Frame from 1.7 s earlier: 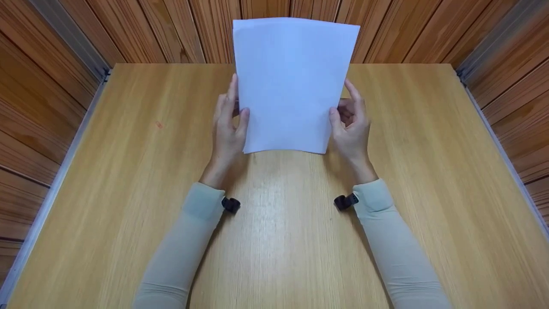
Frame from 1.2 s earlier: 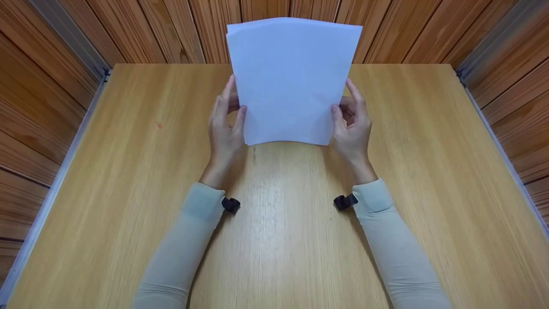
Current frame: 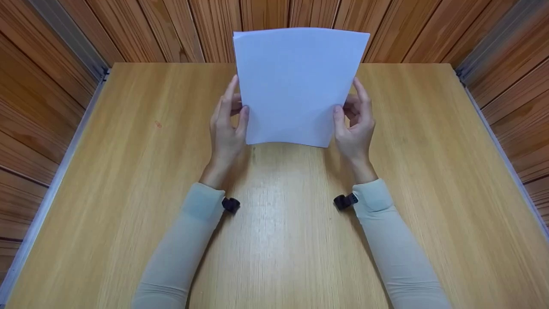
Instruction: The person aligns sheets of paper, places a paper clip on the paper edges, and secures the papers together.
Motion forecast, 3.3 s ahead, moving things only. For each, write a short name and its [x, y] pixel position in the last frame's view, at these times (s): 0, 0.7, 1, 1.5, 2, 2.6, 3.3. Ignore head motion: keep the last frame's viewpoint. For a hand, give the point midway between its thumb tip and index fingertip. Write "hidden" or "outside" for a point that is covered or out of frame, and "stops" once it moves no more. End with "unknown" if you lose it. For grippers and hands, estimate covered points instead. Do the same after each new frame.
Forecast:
right hand: [349, 95] [350, 93] [356, 89] [365, 76] [374, 55] [366, 43] [346, 32]

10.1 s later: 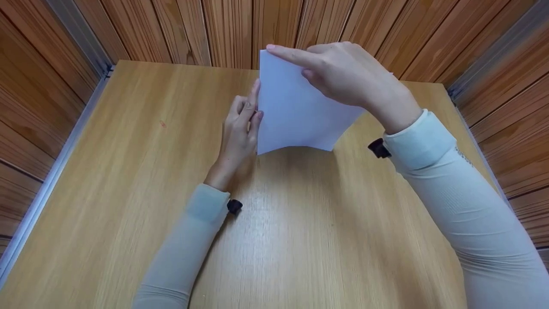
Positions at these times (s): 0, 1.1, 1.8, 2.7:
right hand: [292, 62] [301, 62] [309, 61] [326, 61]

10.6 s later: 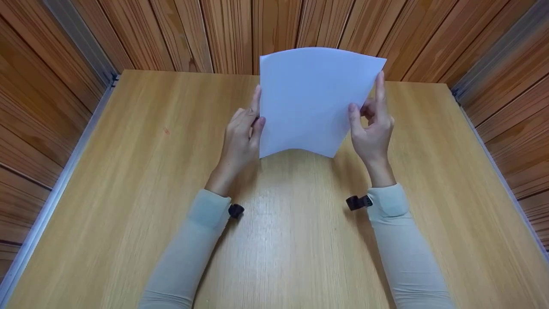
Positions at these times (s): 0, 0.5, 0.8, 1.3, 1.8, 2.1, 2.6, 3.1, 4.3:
left hand: [265, 103] [265, 104] [264, 105] [263, 105] [264, 107] [267, 114] stops
right hand: [370, 91] [367, 97] [364, 100] [362, 102] [359, 104] [358, 105] [358, 105] [356, 106] [350, 108]

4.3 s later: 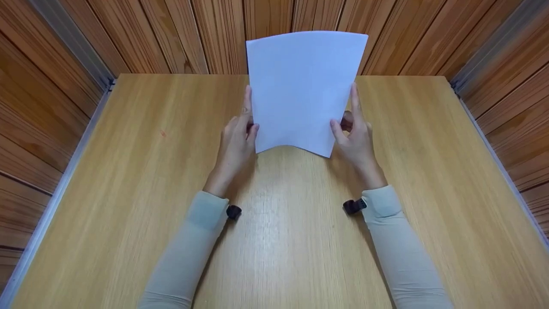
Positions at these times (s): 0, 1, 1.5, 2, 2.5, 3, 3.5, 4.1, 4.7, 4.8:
stack of white paper sheets: [300, 91] [299, 88] [298, 92] [293, 100] [291, 103] [288, 108] [289, 110] [289, 111] [293, 109] [293, 108]
left hand: [262, 116] [261, 117] [260, 116] [250, 109] stops
right hand: [347, 104] [343, 106] [343, 106] [341, 109] [338, 111] [335, 113] [335, 115] [338, 114] [342, 109] [343, 108]

